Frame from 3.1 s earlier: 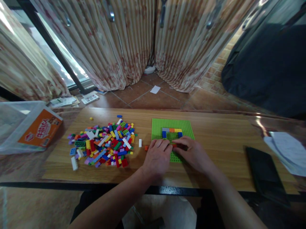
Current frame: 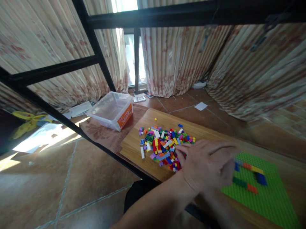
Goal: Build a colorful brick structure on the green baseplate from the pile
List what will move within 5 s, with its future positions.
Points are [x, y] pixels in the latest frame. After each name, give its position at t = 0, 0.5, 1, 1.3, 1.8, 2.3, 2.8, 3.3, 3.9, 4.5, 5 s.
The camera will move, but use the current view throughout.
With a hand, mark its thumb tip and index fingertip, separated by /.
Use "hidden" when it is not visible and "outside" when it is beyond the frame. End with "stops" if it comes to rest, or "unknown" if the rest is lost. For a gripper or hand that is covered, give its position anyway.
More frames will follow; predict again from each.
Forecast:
dark green brick: hidden hidden hidden hidden [291, 193] [298, 196] [270, 187] [268, 186] [267, 185] hidden hidden
left hand: [225, 155]/[236, 152] [209, 148]/[219, 146] [207, 141]/[214, 133] [250, 173]/[253, 181] [278, 188]/[264, 180] [257, 178]/[250, 172] [250, 175]/[245, 170] [246, 174]/[243, 170] [242, 173]/[240, 169] [242, 172]/[238, 169] [237, 165]/[242, 166]

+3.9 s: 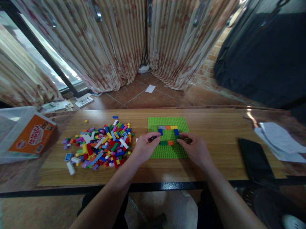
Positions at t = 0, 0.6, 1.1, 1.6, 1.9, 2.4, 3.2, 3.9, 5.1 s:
dark green brick: [179, 137] hidden hidden [178, 139] [178, 139] [175, 142] stops
blue brick: [155, 137] [154, 137] [156, 138] [157, 136] [157, 136] [158, 137] [164, 143] hidden hidden
left hand: [160, 139]/[162, 136] [160, 138]/[162, 136] [155, 134]/[161, 133] [159, 140]/[161, 132] [159, 140]/[160, 133] [160, 141]/[161, 134] [167, 150]/[173, 144] stops
right hand: [178, 139]/[178, 136] [181, 136]/[178, 135] [181, 137]/[179, 135] [176, 139]/[178, 136] [178, 140]/[178, 136] [178, 143]/[172, 142] [177, 143]/[171, 143] [180, 139]/[181, 143] [178, 140]/[181, 144]

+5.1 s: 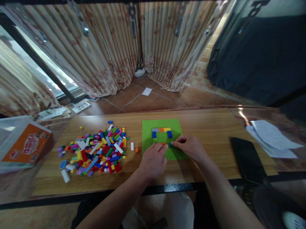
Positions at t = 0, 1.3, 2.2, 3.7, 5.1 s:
red brick: [118, 167] [118, 167] [118, 171] [179, 137] [169, 140]
left hand: [162, 155]/[168, 147] [125, 131]/[131, 125] [110, 124]/[114, 118] [117, 125]/[120, 120] [119, 126]/[123, 121]
right hand: [172, 142]/[176, 146] [177, 128]/[177, 131] [120, 176]/[115, 170] [180, 138]/[178, 135] [173, 141]/[171, 138]

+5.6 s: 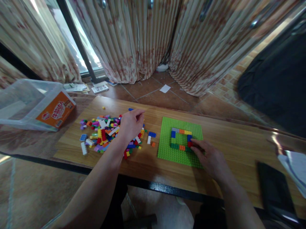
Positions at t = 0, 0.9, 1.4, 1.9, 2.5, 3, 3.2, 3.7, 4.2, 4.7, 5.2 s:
red brick: [190, 144] [190, 144] [191, 144] [195, 147] [195, 147] [195, 147] [195, 147] [195, 147] [195, 147] hidden hidden
left hand: [142, 116]/[146, 112] [143, 116]/[147, 113] [153, 122]/[158, 120] [171, 141]/[177, 139] [182, 155]/[187, 153] [179, 154]/[187, 146] [181, 154]/[187, 147] [185, 161]/[190, 155] [185, 162]/[191, 155] [177, 149]/[182, 151] [171, 138]/[176, 136]
right hand: [192, 147]/[189, 141] [189, 141]/[192, 147] [190, 140]/[192, 149] [197, 138]/[194, 146] [200, 136]/[196, 142] [193, 153]/[192, 152] [194, 153]/[192, 152] [193, 152]/[192, 152] [193, 149]/[193, 149] [179, 141]/[179, 130] [172, 146]/[174, 132]

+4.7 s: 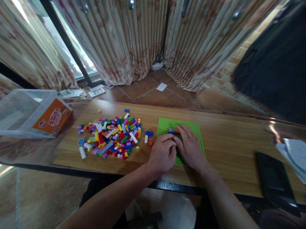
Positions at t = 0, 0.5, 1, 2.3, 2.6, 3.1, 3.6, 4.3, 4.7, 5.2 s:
left hand: [174, 146]/[179, 148] [167, 135]/[172, 133] [184, 153]/[185, 137] [185, 153]/[185, 137] [186, 153]/[185, 137] [186, 153]/[184, 137] [177, 140]/[170, 127] [168, 134]/[159, 123] [170, 136]/[162, 125] [173, 138]/[165, 128]
right hand: [175, 138]/[176, 127] [170, 144]/[170, 130] [171, 148]/[171, 131] [171, 148]/[171, 131] [172, 148]/[170, 133] [172, 148]/[169, 133] [169, 146]/[168, 130] [166, 145]/[169, 130] [166, 145]/[170, 130] [169, 144]/[169, 130]

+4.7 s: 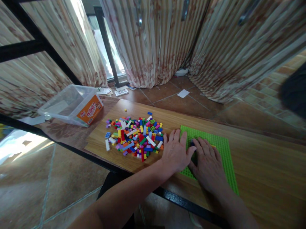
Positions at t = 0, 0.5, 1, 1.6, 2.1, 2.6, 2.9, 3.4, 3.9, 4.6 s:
left hand: [195, 147]/[185, 133] [198, 150]/[189, 137] [193, 151]/[190, 139] [193, 150]/[189, 138] [200, 156]/[190, 139] [193, 144]/[187, 134] [186, 141]/[189, 133] [189, 144]/[193, 139] [190, 146]/[193, 144] [190, 146]/[192, 147]
right hand: [188, 156]/[193, 141] [191, 155]/[193, 140] [191, 155]/[193, 141] [226, 152]/[223, 149] [214, 154]/[213, 152] [218, 151]/[216, 152] [215, 150]/[211, 149] [197, 152]/[194, 151] stops

